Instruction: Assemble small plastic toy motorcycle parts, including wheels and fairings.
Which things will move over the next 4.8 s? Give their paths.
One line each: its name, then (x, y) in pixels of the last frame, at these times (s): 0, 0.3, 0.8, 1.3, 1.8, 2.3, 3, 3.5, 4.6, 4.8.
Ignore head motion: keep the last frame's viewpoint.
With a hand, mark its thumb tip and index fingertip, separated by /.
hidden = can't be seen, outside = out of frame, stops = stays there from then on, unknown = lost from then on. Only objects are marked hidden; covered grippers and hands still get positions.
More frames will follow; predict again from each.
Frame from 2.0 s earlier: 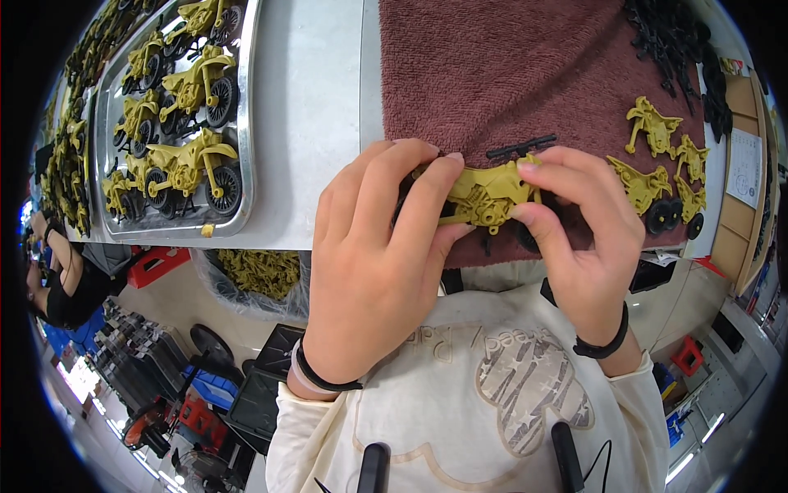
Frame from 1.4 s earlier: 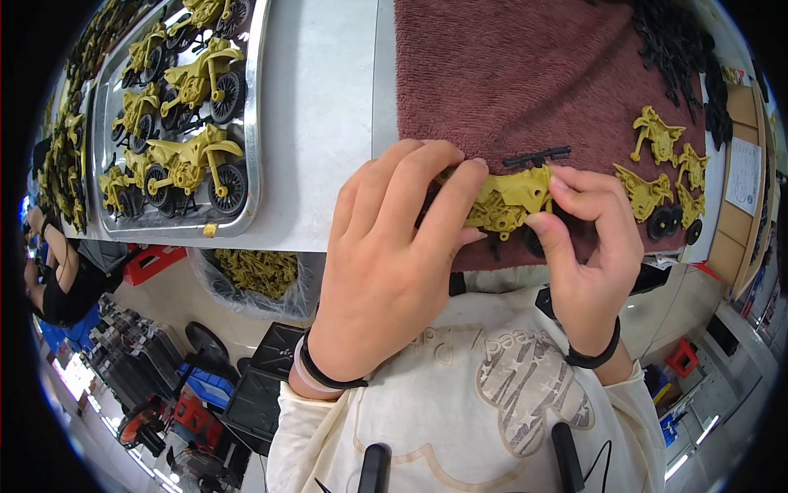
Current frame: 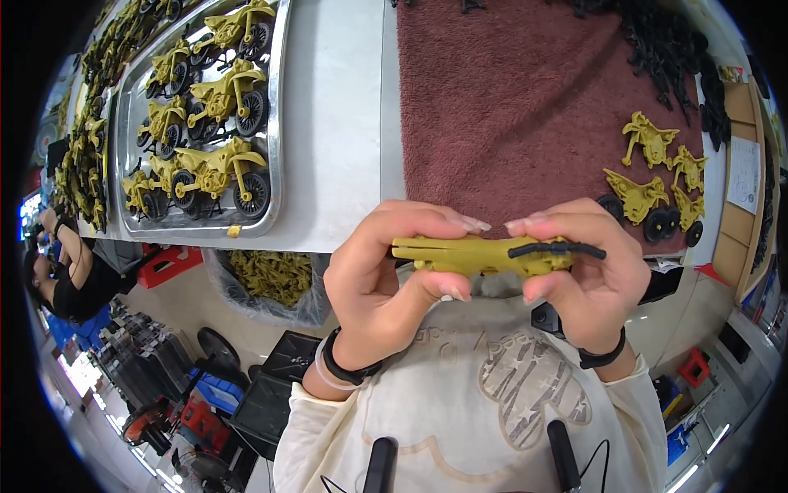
yellow toy motorcycle: (490, 255) (488, 263) (528, 206) (534, 237) (538, 259) (521, 221) (129, 159) (131, 152) stops
left hand: (477, 293)/(448, 218) (479, 299)/(452, 232) (490, 313)/(454, 175) (502, 262)/(490, 221) (484, 254)/(488, 240) (488, 278)/(473, 222) (129, 145)/(115, 144) (100, 144)/(94, 145) unknown
right hand: (511, 286)/(530, 219) (514, 309)/(540, 236) (537, 268)/(540, 178) (509, 270)/(525, 205) (515, 259)/(524, 229) (478, 309)/(511, 173) (495, 260)/(494, 204) (499, 258)/(490, 239) (520, 278)/(526, 263) (552, 274)/(558, 255)

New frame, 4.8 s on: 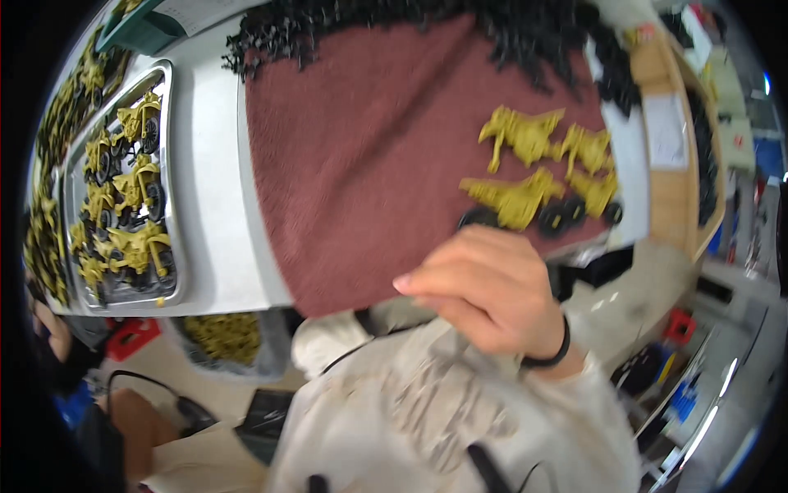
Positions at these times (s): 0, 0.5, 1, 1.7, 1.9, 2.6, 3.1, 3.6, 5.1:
yellow motorcycle body with wheels: (517, 201) (496, 204) (427, 208) (427, 208) (427, 208) (427, 208) (427, 208) (427, 208) (365, 227)
black toy handlebar: hidden hidden hidden (505, 59) (534, 84) (496, 205) (437, 225) (428, 238) (414, 186)
small black toy kickstand: hidden hidden hidden hidden (292, 60) (265, 58) (312, 195) (354, 287) hidden
right hand: (426, 301)/(419, 283) (510, 236)/(520, 181) (551, 178)/(553, 133) (518, 40)/(531, 31) (546, 87)/(561, 80) (505, 211)/(513, 195) (436, 234)/(442, 217) (428, 248)/(427, 237) (414, 204)/(419, 188)

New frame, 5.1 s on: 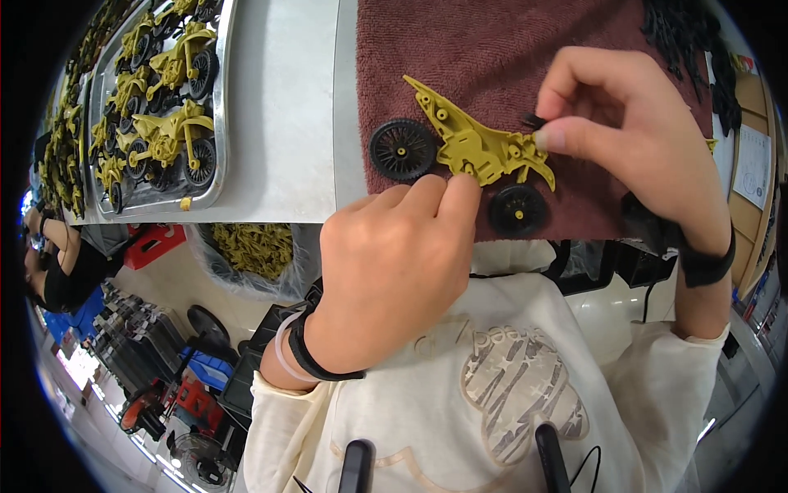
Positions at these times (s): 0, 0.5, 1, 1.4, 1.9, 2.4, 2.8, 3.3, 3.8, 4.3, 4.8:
yellow motorcycle body with wheels: (475, 150) (477, 153) (481, 154) (486, 157) (486, 157) (491, 167) (491, 166) (499, 163) (496, 181) (492, 207) (489, 207)
yellow fairing half: hidden hidden hidden (656, 108) (627, 173) (502, 155) (500, 155) (508, 152) (507, 182) (502, 213) (502, 214)
black toy handlebar: (534, 122) (520, 119) (523, 119) (529, 110) (529, 110) (529, 110) (530, 111) (535, 115) (562, 152) (574, 209) (574, 208)
left hand: (444, 216)/(442, 221) (457, 208)/(445, 217) (463, 210)/(453, 217) (489, 261)/(464, 249) (449, 227)/(422, 101) (449, 202)/(474, 123) (449, 196)/(464, 124) (457, 190)/(476, 125) (461, 203)/(439, 125) (485, 259)/(437, 165) (495, 249)/(437, 138)
right hand: (548, 138)/(556, 123) (533, 130)/(548, 126) (536, 126)/(552, 121) (646, 120)/(644, 64) (684, 296)/(707, 139) (543, 180)/(552, 141) (544, 173)/(552, 135) (544, 176)/(564, 115) (537, 209)/(620, 101) (522, 253)/(548, 162) (528, 248)/(544, 171)

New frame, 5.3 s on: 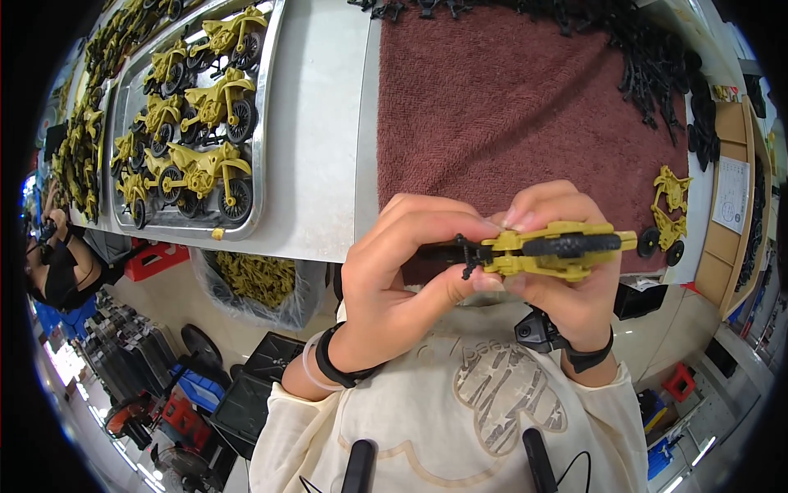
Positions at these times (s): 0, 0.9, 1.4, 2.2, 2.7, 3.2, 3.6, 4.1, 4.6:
yellow motorcycle body with wheels: (523, 251) (530, 279) (510, 265) (89, 125) (140, 114) hidden hidden hidden hidden
yellow motorcycle body with wheels: (667, 230) (667, 230) (667, 230) (667, 230) (667, 230) (667, 230) (661, 230) (656, 238) (599, 210)
small black toy kickstand: (468, 255) (468, 282) (443, 267) hidden hidden hidden hidden hidden hidden
left hand: (488, 278)/(477, 230) (473, 274)/(480, 260) (467, 267)/(457, 239) (79, 126)/(63, 128) (141, 100)/(122, 106) (153, 116)/(149, 90) (135, 49)/(133, 35) (440, 10)/outside (446, 37)/(444, 19)
right hand: (499, 293)/(515, 216) (492, 281)/(511, 245) (514, 311)/(536, 240) (541, 232)/(537, 188) (515, 253)/(514, 229) (655, 212)/(669, 182) (651, 234)/(669, 201) (659, 257)/(671, 230) (680, 211)/(686, 188)

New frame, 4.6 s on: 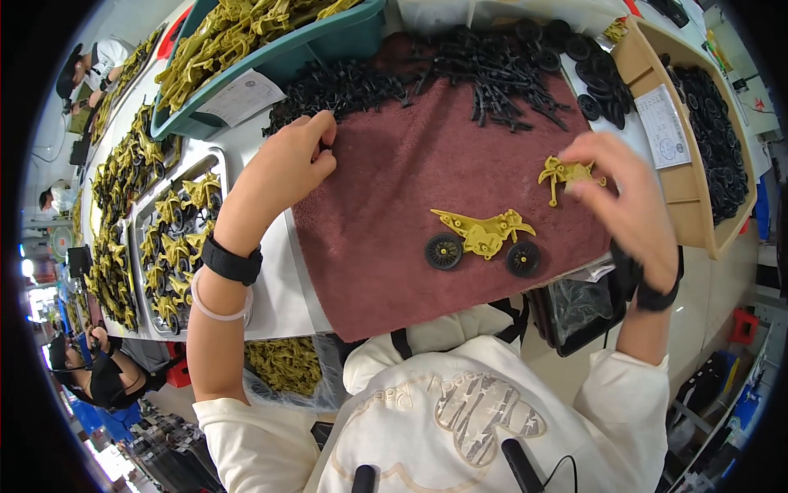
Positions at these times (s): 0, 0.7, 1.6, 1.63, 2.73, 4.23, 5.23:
yellow motorcycle body with wheels: (484, 233) (484, 233) (413, 244) (413, 245) (416, 242) (426, 244) (431, 255)
yellow fairing half: (568, 175) (568, 175) (568, 175) (568, 175) hidden (564, 184) (429, 246)
black toy handlebar: hidden (578, 152) (435, 252) (439, 250) (446, 212) (433, 204) (433, 204)
small black toy kickstand: (325, 145) (360, 268) (410, 271) (411, 271) hidden (442, 271) hidden
left hand: (330, 155)/(323, 142) (349, 275)/(355, 259) (403, 281)/(392, 284) (404, 281)/(393, 284) (405, 281)/(397, 285) (433, 331)/(429, 305) (407, 285)/(402, 238)
right hand: (577, 188)/(574, 163) (582, 163)/(572, 148) (462, 255)/(452, 247) (465, 253)/(454, 243) (458, 220)/(449, 209) (567, 193)/(549, 169) (470, 253)/(463, 239)

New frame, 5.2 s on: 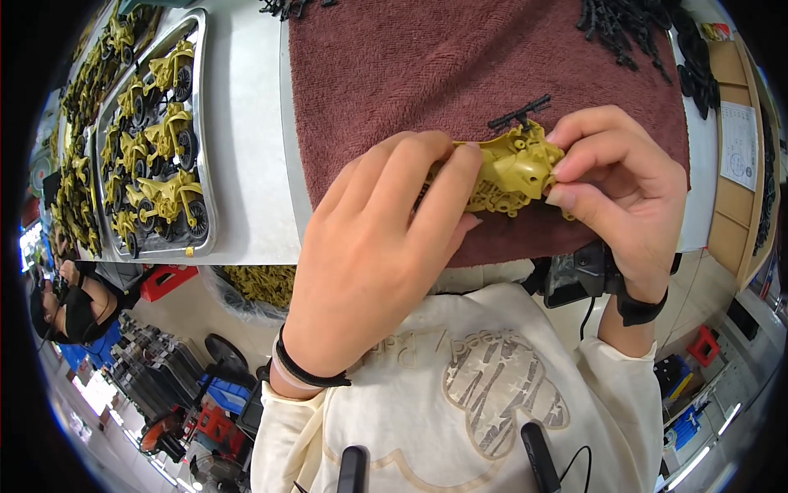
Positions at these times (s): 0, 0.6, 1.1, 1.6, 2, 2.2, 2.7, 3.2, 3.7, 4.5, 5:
yellow motorcycle body with wheels: (492, 181) (492, 168) (491, 175) (502, 190) (500, 216) (485, 236) (480, 251) (526, 233) (446, 214) (119, 133) hidden
yellow fairing half: (511, 173) (505, 157) (501, 167) (511, 184) (501, 223) (487, 245) hidden hidden hidden hidden hidden
black toy handlebar: (518, 112) (526, 112) (521, 122) (541, 144) (569, 207) (564, 241) (556, 238) hidden hidden hidden hidden
small black toy kickstand: hidden (501, 210) hidden hidden hidden hidden hidden (448, 251) hidden hidden hidden
left hand: (452, 217)/(470, 150) (442, 190)/(474, 127) (440, 202)/(472, 140) (444, 223)/(474, 156) (466, 251)/(445, 187) (465, 274)/(442, 201) (480, 334)/(435, 174) (471, 266)/(452, 220) (411, 267)/(377, 213) (108, 135)/(105, 143) unknown
right hand: (555, 197)/(560, 177) (558, 169)/(550, 143) (539, 177)/(548, 157) (534, 202)/(589, 137) (528, 265)/(542, 163) (507, 286)/(529, 197) (508, 280)/(503, 202) (492, 260)/(504, 201) (417, 306)/(441, 142) (436, 271)/(420, 219) (448, 242)/(422, 193)

